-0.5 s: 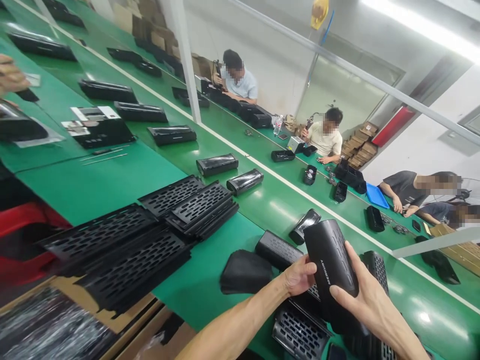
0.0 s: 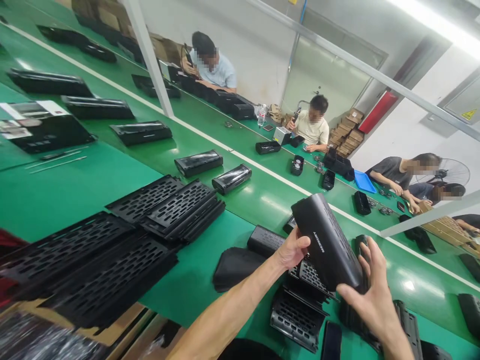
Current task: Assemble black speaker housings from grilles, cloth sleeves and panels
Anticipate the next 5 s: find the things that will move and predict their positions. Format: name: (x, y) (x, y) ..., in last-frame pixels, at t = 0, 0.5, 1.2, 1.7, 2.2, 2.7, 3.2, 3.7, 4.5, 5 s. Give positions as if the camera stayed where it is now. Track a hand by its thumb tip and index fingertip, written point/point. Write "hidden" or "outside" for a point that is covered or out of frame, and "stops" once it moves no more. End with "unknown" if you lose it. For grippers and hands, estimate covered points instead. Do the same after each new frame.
black speaker body: (329, 243) (340, 237) (364, 228) (371, 231) (364, 234) (363, 240) (356, 242) (343, 249) (331, 247) (344, 229)
black perforated grille panel: (324, 250) (337, 243) hidden hidden hidden hidden hidden (343, 255) (333, 245) (344, 228)
left hand: (311, 240)/(318, 222) (311, 224)/(318, 204) (315, 229)/(322, 170) (323, 222)/(325, 174) unknown
right hand: (333, 276)/(363, 235) (339, 269)/(367, 248) (371, 262)/(394, 231) (376, 265)/(408, 237) (347, 251)/(377, 218) (361, 264)/(392, 230) (362, 266)/(379, 238) (359, 264)/(361, 243) (343, 266)/(346, 250) (357, 242)/(357, 245)

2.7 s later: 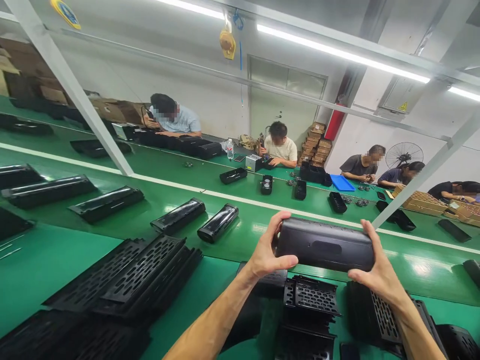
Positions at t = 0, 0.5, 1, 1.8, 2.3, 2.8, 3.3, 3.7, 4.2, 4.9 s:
black speaker body: (325, 245) (321, 249) (319, 258) (314, 257) (330, 233) (336, 248) (341, 241) stops
black perforated grille panel: hidden hidden (319, 264) (314, 254) (329, 233) (337, 246) (341, 240) stops
black cloth sheet: (244, 320) (244, 320) (244, 320) (244, 320) (244, 320) (233, 324) (238, 316) (312, 300) (313, 303) (317, 298)
left hand: (300, 264)/(293, 218) (294, 258)/(290, 220) (291, 261)/(290, 230) (289, 264)/(284, 240) (264, 256)/(258, 253) (246, 326)/(245, 334) (264, 318)/(261, 330) (289, 295)/(289, 299) (296, 293)/(293, 304) (300, 285)/(293, 294)
right hand: (342, 267)/(360, 223) (343, 268)/(354, 234) (345, 267)/(345, 243) (335, 273)/(337, 255) (346, 242)/(349, 245) (346, 251)/(355, 252) (262, 312)/(265, 320) (330, 298)/(334, 304) (333, 299)/(335, 306) (334, 288)/(336, 299)

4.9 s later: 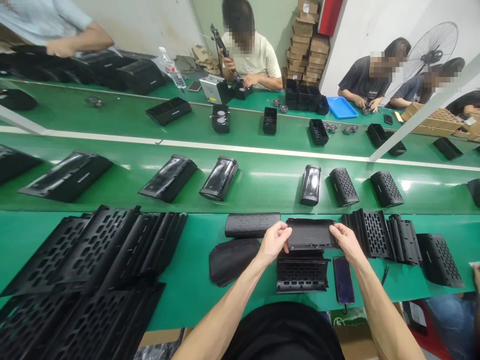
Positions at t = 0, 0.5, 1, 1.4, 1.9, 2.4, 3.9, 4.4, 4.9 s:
black speaker body: (311, 185) (311, 185) (311, 185) (311, 185) (311, 185) (311, 185) (316, 181) (307, 177) (293, 219)
black perforated grille panel: (311, 235) (308, 249) (308, 256) (305, 253) (305, 251) (305, 252) (273, 229) (269, 222) (278, 227)
black cloth sheet: (311, 235) (308, 249) (308, 256) (305, 253) (305, 251) (305, 252) (270, 228) (266, 221) hidden
left hand: (293, 228)/(287, 234) (283, 244)/(279, 238) (279, 246)/(277, 243) (278, 244)/(273, 241) (279, 243)/(274, 240) (278, 242)/(275, 241) (250, 217)/(279, 216) (246, 220)/(272, 209) (267, 222)/(287, 201)
right hand: (329, 225)/(330, 232) (332, 238)/(334, 241) (337, 242)/(338, 245) (334, 240)/(333, 243) (333, 237)/(332, 241) (333, 235)/(333, 241) (316, 183)/(327, 179) (305, 175)/(313, 172) (298, 219)/(304, 176)

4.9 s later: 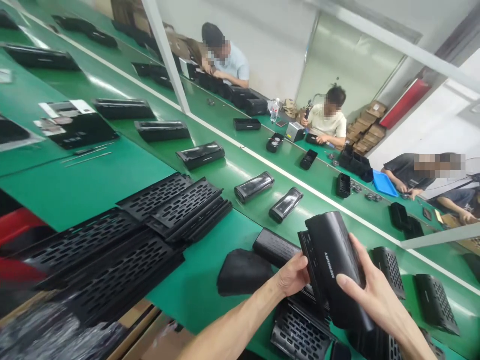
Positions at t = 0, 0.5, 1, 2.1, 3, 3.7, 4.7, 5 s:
black speaker body: (341, 270) (339, 277) (344, 252) (371, 280) (341, 277) (333, 277) (329, 276) (329, 275)
black perforated grille panel: (312, 268) (320, 277) (334, 254) hidden hidden hidden hidden (321, 289)
left hand: (308, 259)/(324, 248) (316, 264)/(333, 253) (322, 245)/(332, 229) (327, 253)/(343, 239) (320, 281)/(324, 234) (308, 275)/(317, 229) (309, 275)/(315, 230) (312, 265)/(313, 231)
right hand: (339, 272)/(350, 234) (339, 281)/(353, 240) (337, 300)/(388, 279) unknown

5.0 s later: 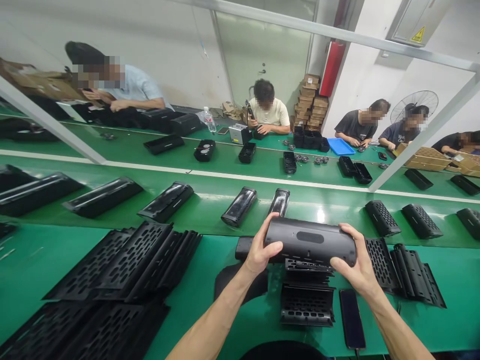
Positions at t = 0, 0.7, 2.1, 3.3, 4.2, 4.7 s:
black speaker body: (310, 243) (316, 249) (365, 210) stops
black perforated grille panel: (310, 257) (316, 248) (367, 210) stops
black cloth sheet: (240, 282) (240, 282) (243, 282) (315, 258) (307, 265) (305, 265)
left hand: (280, 244)/(278, 215) (287, 246)/(284, 220) (254, 283)/(255, 288) (299, 245)/(300, 246) (289, 256)/(288, 247) (286, 253)/(288, 245)
right hand: (332, 256)/(340, 227) (338, 244)/(337, 233) unknown

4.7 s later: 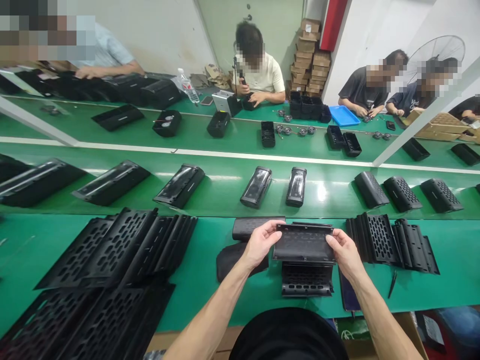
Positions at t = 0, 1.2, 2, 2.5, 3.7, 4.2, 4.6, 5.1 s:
black speaker body: (296, 187) (296, 187) (296, 187) (296, 187) (317, 183) (314, 186) (316, 187) (325, 211)
black perforated grille panel: (304, 244) (302, 247) (304, 247) (304, 247) (284, 238) (285, 232) stops
black cloth sheet: (304, 245) (302, 247) (303, 245) (302, 244) (276, 229) (274, 222) (269, 222) (269, 228)
left hand: (283, 234)/(285, 225) (279, 242)/(281, 226) (281, 255)/(283, 225) (281, 244)/(283, 226) (266, 226)/(285, 225) (267, 224)/(281, 223) (263, 226)/(282, 223) (268, 232)/(294, 214)
right hand: (326, 235)/(330, 237) (330, 238)/(328, 238) (330, 238)/(327, 237) (328, 237)/(327, 238) (312, 195)/(327, 181) (312, 193)/(325, 183) (314, 188)/(321, 185) (332, 217)/(339, 189)

